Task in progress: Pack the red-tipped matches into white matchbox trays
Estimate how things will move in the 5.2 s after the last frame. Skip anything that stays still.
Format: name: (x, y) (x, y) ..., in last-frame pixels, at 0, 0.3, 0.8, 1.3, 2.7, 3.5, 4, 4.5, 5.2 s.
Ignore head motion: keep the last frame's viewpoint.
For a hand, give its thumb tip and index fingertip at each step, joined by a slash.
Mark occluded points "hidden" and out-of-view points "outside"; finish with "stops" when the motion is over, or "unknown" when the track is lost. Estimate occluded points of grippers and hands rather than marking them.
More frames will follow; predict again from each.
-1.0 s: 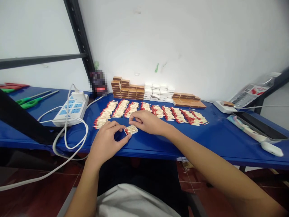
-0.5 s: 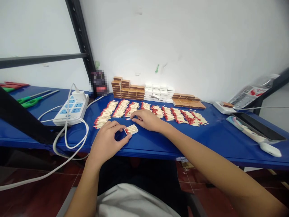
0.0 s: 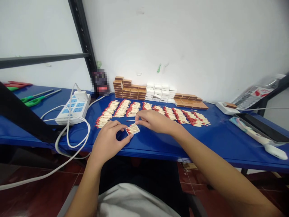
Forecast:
red-tipped match: hidden hidden hidden hidden hidden hidden (130, 120) (131, 120) (134, 127)
right hand: (136, 122)/(138, 124) (131, 123)/(132, 125) (133, 120)/(131, 119) (132, 121)/(133, 122) (133, 127)/(134, 128) (135, 119)/(132, 118) (135, 120)/(136, 121) (135, 119)/(136, 121) (138, 124)/(140, 126)

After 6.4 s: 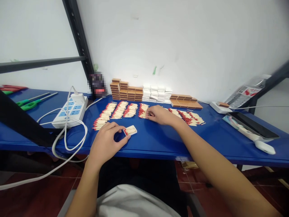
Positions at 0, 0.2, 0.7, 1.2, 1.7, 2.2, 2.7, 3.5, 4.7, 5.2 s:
red-tipped match: hidden hidden (144, 118) (131, 129) hidden hidden hidden hidden hidden hidden
red-tipped match: hidden hidden hidden hidden hidden (143, 120) (143, 121) (143, 121) (130, 129) hidden
right hand: (148, 117)/(148, 119) (148, 118)/(148, 120) (146, 118)/(146, 120) (135, 130)/(134, 132) (145, 115)/(146, 117) (147, 120)/(148, 121) (148, 120)/(148, 122) (145, 121)/(144, 123) (131, 130)/(133, 131) (150, 107)/(151, 109)

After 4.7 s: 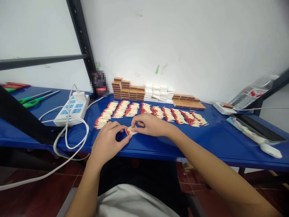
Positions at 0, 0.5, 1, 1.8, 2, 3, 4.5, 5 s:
white matchbox tray: (131, 131) (132, 131) (132, 131) (132, 130) (132, 130) (137, 133) hidden hidden
brown matchbox sleeve: hidden hidden hidden (141, 92) (149, 129) (151, 129) (205, 94) (203, 98)
left hand: (130, 134)/(127, 131) (129, 134)/(128, 129) (128, 134)/(128, 129) (128, 134)/(128, 130) (129, 134)/(129, 129) (134, 140)/(134, 132) (141, 145)/(137, 133) (142, 144)/(138, 134)
right hand: (133, 130)/(134, 130) (152, 106)/(153, 109) (144, 98)/(146, 95) (141, 98)/(143, 98) (149, 134)/(152, 132) (150, 137)/(148, 127) (200, 93)/(205, 93) (199, 99)/(200, 95)

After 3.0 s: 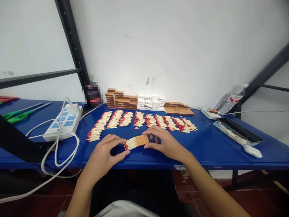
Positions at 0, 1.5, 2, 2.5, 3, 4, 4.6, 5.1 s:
brown matchbox sleeve: (142, 140) (192, 102) (191, 105) (190, 105) (188, 105) (191, 104) (187, 105) (187, 105)
white matchbox tray: hidden hidden hidden hidden hidden hidden (156, 100) (136, 143)
left hand: (128, 151)/(128, 142) (135, 156)/(131, 143) (136, 154)/(132, 144) (135, 154)/(132, 145) (135, 153)/(132, 145) (134, 150)/(132, 144) (132, 149)/(131, 145) (134, 150)/(131, 136)
right hand: (143, 147)/(142, 136) (188, 101)/(193, 101) (188, 106)/(189, 102) (186, 106)/(188, 105) (183, 106)/(188, 104) (188, 103)/(190, 103) (153, 102)/(154, 103) (141, 145)/(142, 144)

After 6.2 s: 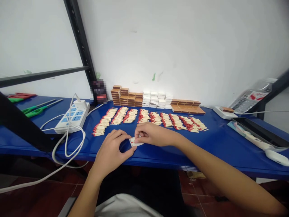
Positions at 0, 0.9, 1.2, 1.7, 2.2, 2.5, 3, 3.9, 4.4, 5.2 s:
red-tipped match: hidden (143, 124) (144, 124) (144, 126) (135, 143) hidden hidden hidden hidden hidden
red-tipped match: hidden hidden hidden hidden hidden hidden hidden (142, 124) (135, 141) hidden
right hand: (135, 142)/(138, 142) (147, 124)/(146, 125) (148, 125)/(149, 127) (146, 126)/(147, 128) (139, 141)/(140, 143) (143, 124)/(144, 125) (146, 123)/(146, 125) (143, 123)/(145, 126) (137, 138)/(137, 139) (145, 122)/(147, 125)

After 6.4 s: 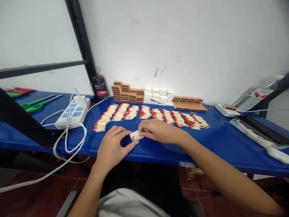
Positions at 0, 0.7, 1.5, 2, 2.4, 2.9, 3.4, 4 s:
right hand: (142, 134)/(141, 136) (147, 119)/(147, 121) (145, 119)/(145, 121) (146, 120)/(145, 122) (146, 120)/(145, 123) (144, 121)/(143, 124) (141, 124)/(144, 126) (143, 120)/(143, 120)

